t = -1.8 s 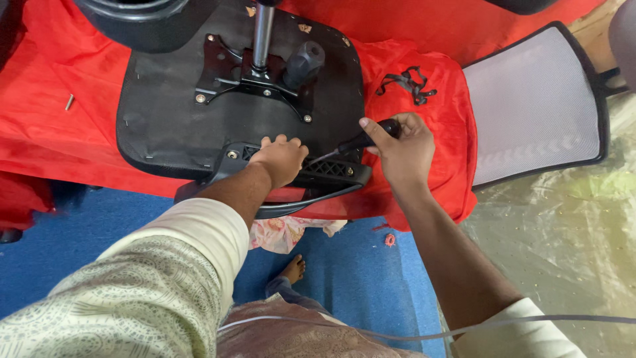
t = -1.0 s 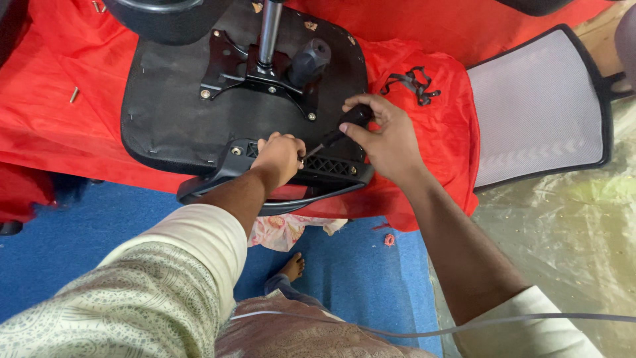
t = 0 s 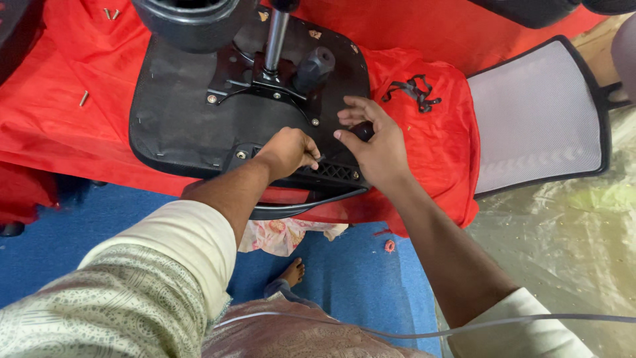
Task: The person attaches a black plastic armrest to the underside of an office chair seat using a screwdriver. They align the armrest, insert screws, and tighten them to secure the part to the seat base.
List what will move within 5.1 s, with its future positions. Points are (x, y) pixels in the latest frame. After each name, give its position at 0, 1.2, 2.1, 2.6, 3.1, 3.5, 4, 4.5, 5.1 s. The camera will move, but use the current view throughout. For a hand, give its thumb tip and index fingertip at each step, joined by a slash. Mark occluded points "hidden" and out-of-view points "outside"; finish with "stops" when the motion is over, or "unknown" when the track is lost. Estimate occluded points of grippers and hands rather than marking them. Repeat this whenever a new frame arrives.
black-handled screwdriver: (356, 134) (344, 144) (336, 140) (338, 139) (341, 143) (339, 144) (336, 145) (335, 146) (339, 140)
left hand: (312, 161)/(317, 156) (294, 165)/(308, 163) (290, 166)/(309, 165) (289, 168)/(308, 167) (292, 168)/(308, 167) (287, 166)/(308, 164) (289, 166)/(308, 164) (290, 164)/(307, 165) (300, 168)/(308, 164)
right hand: (338, 137)/(346, 101) (346, 143)/(356, 120) (329, 140)/(338, 124) (338, 142)/(345, 124) (340, 145)/(344, 120) (340, 147)/(343, 125) (340, 152)/(335, 136) (337, 150)/(335, 132) (336, 145)/(339, 123)

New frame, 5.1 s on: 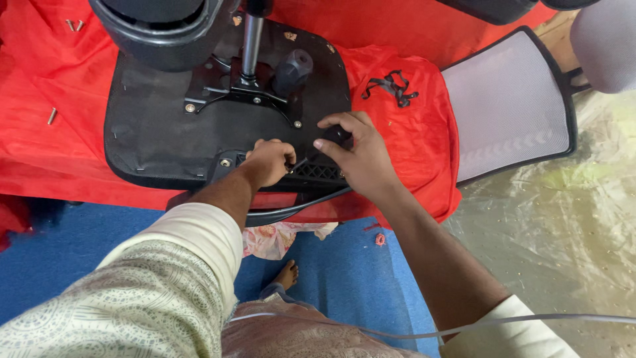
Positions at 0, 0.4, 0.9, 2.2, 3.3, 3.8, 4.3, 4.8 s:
black-handled screwdriver: (322, 142) (316, 144) (318, 140) (330, 133) (325, 143) (270, 130) (252, 118) (247, 111)
metal screw: (289, 169) (287, 171) (289, 170) (294, 170) (231, 128) (82, 121) (74, 115) (66, 107)
left hand: (285, 171)/(293, 167) (282, 173)/(292, 169) (299, 165)/(304, 158) (303, 166)/(302, 157) (222, 111)/(217, 127) (92, 123)/(83, 124) (81, 118)/(76, 118) (104, 112)/(88, 109)
right hand: (320, 147)/(322, 125) (311, 152)/(309, 124) (332, 145)/(314, 112) (321, 135)/(322, 100) (348, 110)/(349, 113) (305, 118)/(298, 126) (285, 114)/(276, 125) (281, 108)/(272, 119)

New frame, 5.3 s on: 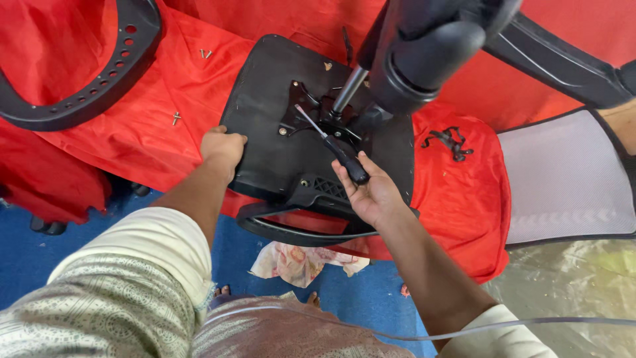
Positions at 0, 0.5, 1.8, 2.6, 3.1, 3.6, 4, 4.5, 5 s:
black-handled screwdriver: (334, 146) (391, 174) (437, 205) (433, 206) (432, 208) (438, 209) (439, 208) (435, 206) (426, 205)
left hand: (243, 138)/(224, 129) (309, 179)/(297, 155) (367, 223)/(383, 209) (359, 225)/(375, 211) (358, 222)/(373, 209) (362, 223)/(377, 209) (359, 221)/(374, 208) (361, 219)/(374, 206) (363, 217)/(377, 209)
right hand: (363, 151)/(350, 157) (416, 177)/(420, 177) (439, 195)/(450, 189) (430, 203)/(436, 197) (430, 207)/(441, 196) (434, 194)/(456, 190) (440, 194)/(452, 200) (437, 190)/(451, 198) (420, 200)/(438, 197)

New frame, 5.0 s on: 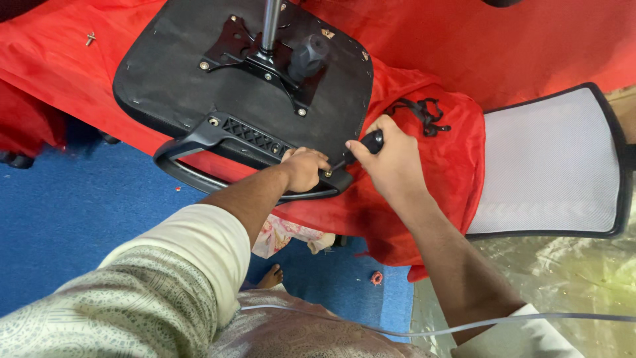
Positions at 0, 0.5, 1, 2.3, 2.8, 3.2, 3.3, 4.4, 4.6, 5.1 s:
black-handled screwdriver: (358, 150) (366, 148) (367, 150) (369, 148) (371, 147) (373, 148) (373, 146) (368, 154) stops
left hand: (311, 175)/(331, 169) (342, 165)/(350, 157) (347, 175)/(351, 161) (359, 173)/(352, 164) (364, 171)/(359, 157) (366, 178)/(356, 162) (362, 178)/(356, 160) (355, 184)/(344, 168) (349, 178)/(351, 163) (350, 183)/(344, 163)
right hand: (351, 144)/(372, 141) (351, 152)/(370, 134) (350, 157)/(368, 142) (362, 155)/(364, 124) (365, 158)/(370, 122) (363, 151)/(364, 129) (363, 154)/(368, 125) (355, 158)/(356, 141) (362, 161)/(370, 128) (354, 159)/(357, 134)

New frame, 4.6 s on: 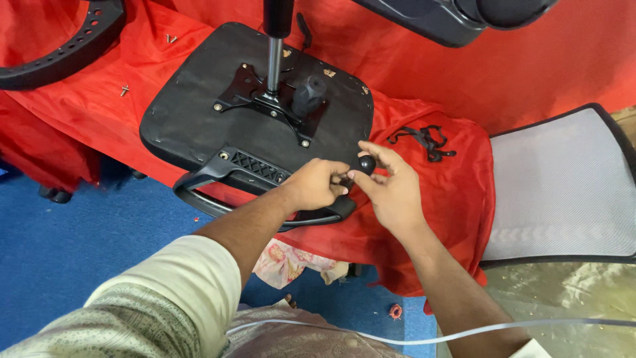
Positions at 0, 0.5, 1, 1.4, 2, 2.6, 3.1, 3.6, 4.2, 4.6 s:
black-handled screwdriver: (362, 167) (359, 167) (360, 170) (358, 168) (349, 173) (353, 175) (351, 171) (349, 176) (346, 168) (339, 171)
left hand: (346, 194)/(347, 180) (348, 199)/(342, 181) (313, 192)/(328, 189) (311, 205)/(330, 191) (310, 212)/(331, 197) (307, 216)/(327, 199) (304, 217)/(328, 199) (302, 212)/(329, 197) (306, 212)/(333, 199) (302, 215)/(326, 200)
right hand: (354, 176)/(360, 146) (347, 175)/(350, 152) (358, 167)/(364, 153) (362, 171)/(360, 146) (344, 181)/(337, 155) (346, 181)/(344, 154) (343, 175)/(346, 150) (342, 174)/(346, 154) (339, 167)/(345, 152) (338, 178)/(334, 154)

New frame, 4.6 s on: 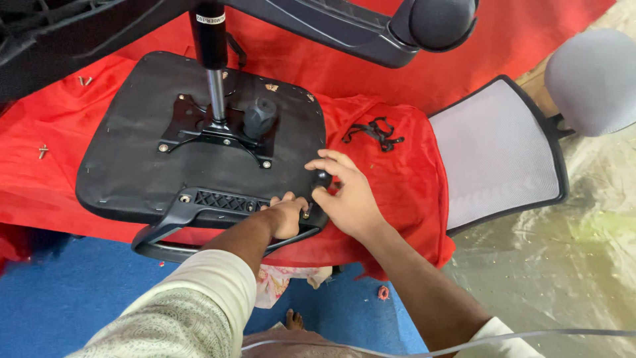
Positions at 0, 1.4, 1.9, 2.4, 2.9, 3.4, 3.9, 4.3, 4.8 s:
black-handled screwdriver: (319, 185) (330, 188) (330, 185) (339, 188) (339, 185) (335, 186) (330, 188) (326, 186) (335, 182)
right hand: (319, 192)/(310, 169) (320, 188)/(318, 173) (322, 189)/(321, 172) (339, 190)/(330, 166) (336, 189)/(332, 161) (335, 190)/(334, 160) (325, 190)/(320, 171) (319, 190)/(317, 173) (332, 183)/(326, 162)

